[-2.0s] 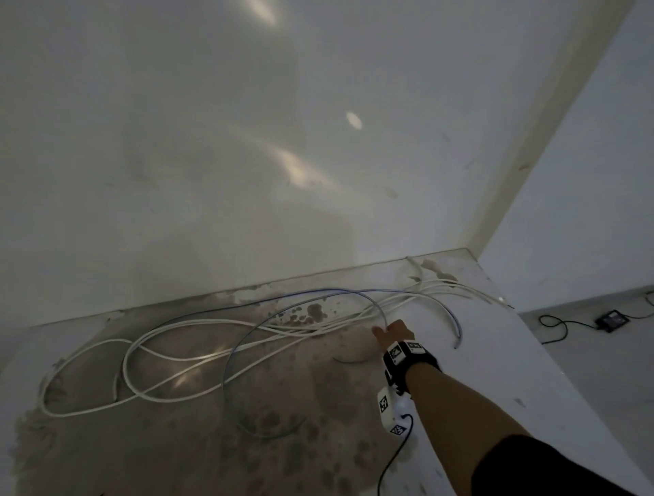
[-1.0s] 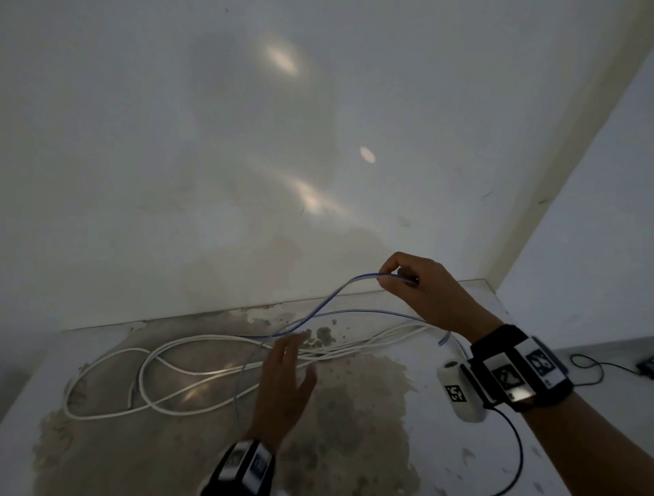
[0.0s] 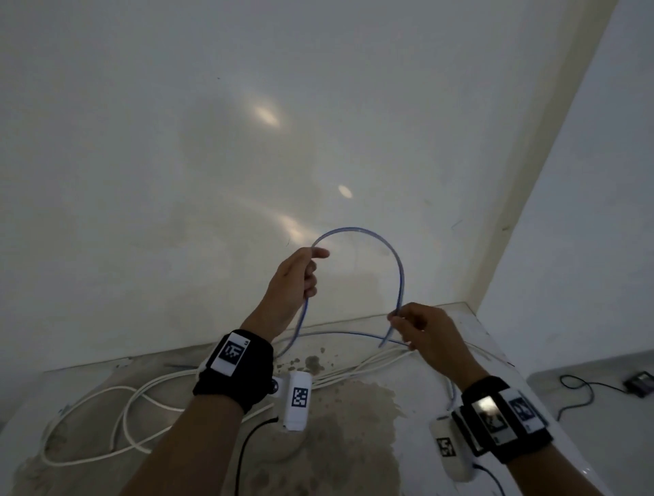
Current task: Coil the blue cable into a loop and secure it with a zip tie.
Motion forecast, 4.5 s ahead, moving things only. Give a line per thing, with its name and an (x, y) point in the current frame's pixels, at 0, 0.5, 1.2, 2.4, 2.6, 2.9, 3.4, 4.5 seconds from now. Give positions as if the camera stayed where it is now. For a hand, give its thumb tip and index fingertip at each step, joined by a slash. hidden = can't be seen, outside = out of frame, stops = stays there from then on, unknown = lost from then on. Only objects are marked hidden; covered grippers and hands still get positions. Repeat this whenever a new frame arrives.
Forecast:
blue cable: (347, 266) (357, 280) (398, 300) (340, 342) (320, 350) (303, 318) (286, 337) (319, 362)
left hand: (307, 251)/(327, 260) (317, 256)/(335, 256) (331, 282)/(354, 282) (301, 291)/(313, 300) (285, 300)/(302, 305) (251, 273)/(275, 270) (254, 281)/(279, 285) (300, 281)/(331, 280)
right hand: (396, 320)/(394, 325) (355, 300)/(345, 303) (342, 293)/(334, 298) (378, 408)/(369, 422) (392, 403)/(383, 406) (401, 400)/(387, 423) (415, 394)/(403, 416) (326, 349)/(321, 364)

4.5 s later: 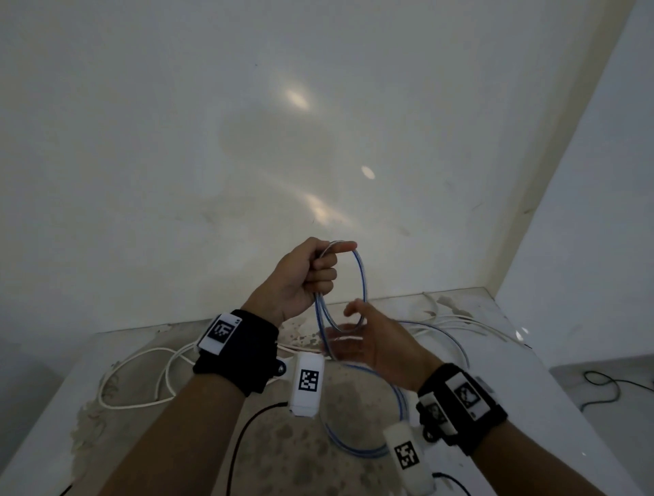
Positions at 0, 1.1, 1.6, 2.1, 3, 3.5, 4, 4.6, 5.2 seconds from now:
blue cable: (342, 317) (330, 311) (330, 315) (335, 315) (366, 323) (369, 303) (348, 287) (344, 301) (362, 339)
left hand: (326, 246)/(354, 246) (313, 273)/(317, 280) (319, 271)/(313, 281) (320, 278)/(315, 287) (360, 264)/(357, 301) (360, 274)/(371, 282) (315, 264)/(315, 280) (315, 272)/(311, 295) (332, 304)/(342, 321)
right hand: (348, 307)/(344, 320) (378, 372)/(374, 382) (406, 381)/(408, 397) (418, 329)/(414, 329) (397, 289)/(378, 279) (380, 286)/(389, 260) (373, 321)/(354, 322) (379, 321)/(361, 326) (388, 314)/(389, 338)

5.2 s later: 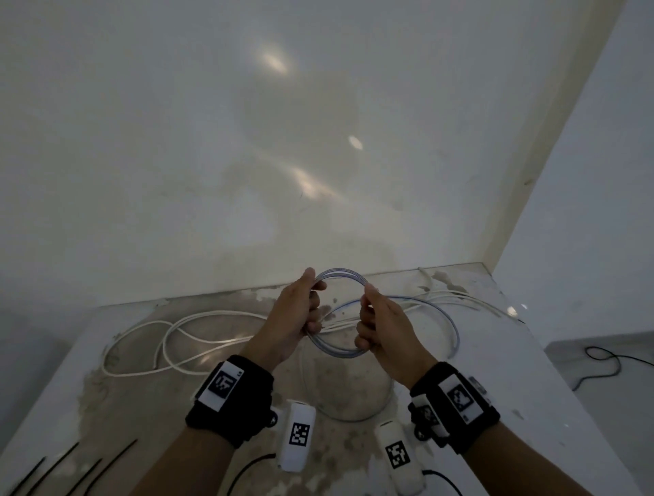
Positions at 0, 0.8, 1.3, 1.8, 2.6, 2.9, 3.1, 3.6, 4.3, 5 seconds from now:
blue cable: (340, 312) (194, 414) (154, 407) (210, 405) (217, 400) (219, 396) (233, 399) (294, 397) (302, 396) (300, 398)
black zip tie: (108, 465) (108, 465) (108, 465) (116, 459) (215, 405) (241, 375) (254, 368) (297, 361) (306, 341) (307, 351)
left hand: (311, 277)/(320, 294) (164, 400)/(160, 412) (142, 418)/(135, 426) (103, 487)/(95, 479) (188, 417)/(188, 425) (214, 391)/(225, 397) (224, 388)/(235, 389) (263, 370)/(275, 370) (286, 360)/(294, 348) (289, 361)/(298, 347)
right hand: (367, 287)/(366, 311) (218, 372)/(195, 399) (177, 379)/(156, 409) (243, 366)/(233, 392) (224, 373)/(215, 395) (224, 374)/(211, 406) (235, 373)/(229, 402) (298, 357)/(294, 358) (314, 361)/(311, 336) (315, 362)/(312, 338)

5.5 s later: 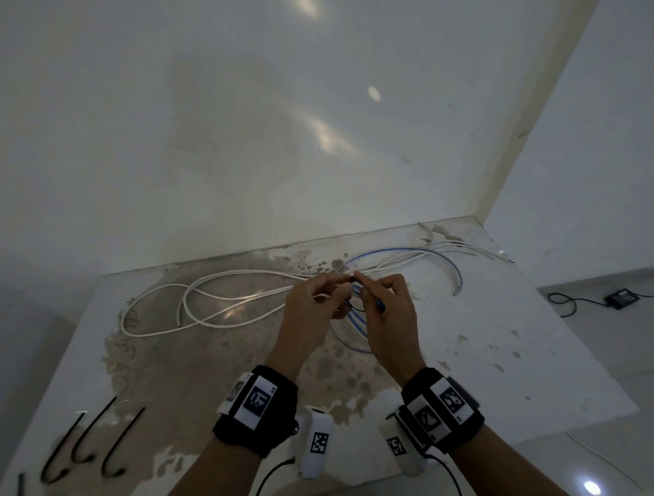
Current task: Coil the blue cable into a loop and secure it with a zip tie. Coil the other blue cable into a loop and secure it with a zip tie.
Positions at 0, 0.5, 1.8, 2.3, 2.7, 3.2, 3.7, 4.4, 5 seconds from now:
blue cable: (358, 315) (364, 315) (390, 320) (374, 305) (395, 263) (401, 299) (480, 350) (477, 363) (477, 363)
blue cable: (363, 254) (363, 254) (363, 254) (363, 254) (363, 254) (363, 254) (363, 254) (351, 262) (365, 262)
black zip tie: (354, 284) (355, 286) (358, 281) (337, 277) (341, 279) (353, 306) (435, 399) (425, 408) (425, 408)
left hand: (346, 284)/(351, 277) (347, 278)/(351, 272) (333, 263)/(337, 275) (349, 262)/(349, 292) (351, 267)/(345, 294) (350, 296)/(354, 316) (323, 413)/(319, 388) (321, 437)/(322, 410) (344, 313)/(345, 312)
right hand: (367, 289)/(361, 269) (373, 280)/(370, 276) (368, 285)/(367, 283) (360, 285)/(358, 280) (360, 288)/(363, 286) (372, 310)/(371, 316) (448, 390)/(449, 388) (400, 339)/(401, 340) (375, 295)/(372, 300)

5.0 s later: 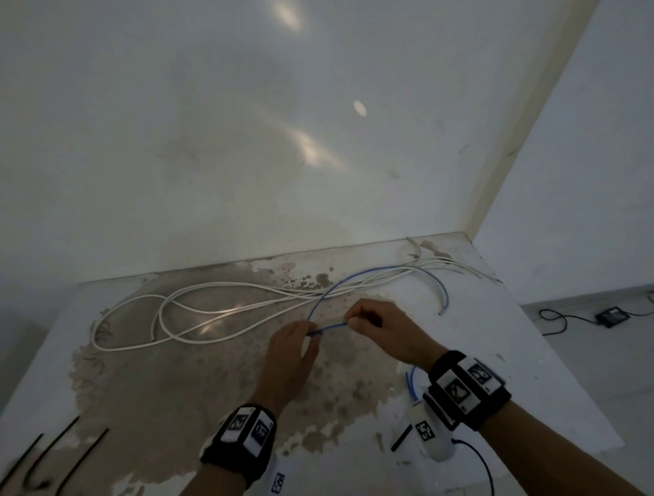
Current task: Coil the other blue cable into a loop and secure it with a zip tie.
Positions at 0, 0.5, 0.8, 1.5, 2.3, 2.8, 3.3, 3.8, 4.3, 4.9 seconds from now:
blue cable: (347, 279) (332, 344) (299, 331) (270, 327) (273, 327) (262, 333) (233, 365) (266, 314) (278, 348) (281, 311)
left hand: (319, 337)/(320, 335) (289, 307)/(294, 328) (272, 270)/(289, 275) (257, 281)/(266, 290) (296, 298)/(306, 291) (246, 280)/(254, 297) (247, 276)/(247, 301) (249, 260)/(254, 273) (253, 257)/(304, 291) (267, 258)/(267, 260)
right hand: (350, 320)/(347, 326) (402, 281)/(395, 274) (342, 314)/(336, 314) (329, 301)/(320, 307) (313, 307)/(294, 316) (288, 365)/(283, 366) (350, 328)/(354, 345) (296, 321)/(299, 298) (317, 292)/(326, 308) (342, 285)/(332, 280)

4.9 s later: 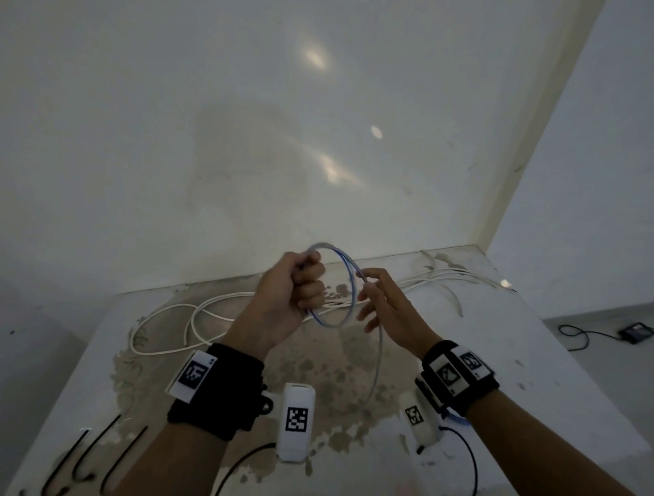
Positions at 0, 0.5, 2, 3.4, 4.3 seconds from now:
blue cable: (334, 287) (286, 270) (340, 327) (323, 311) (314, 380)
left hand: (306, 257)/(308, 259) (251, 249)/(255, 249) (334, 296)/(349, 312) (307, 274)/(327, 276) (189, 419)/(191, 433)
right hand: (369, 285)/(359, 282) (378, 337)/(365, 336) (359, 303)/(350, 295) (338, 314)/(331, 316) (325, 352)/(327, 372)

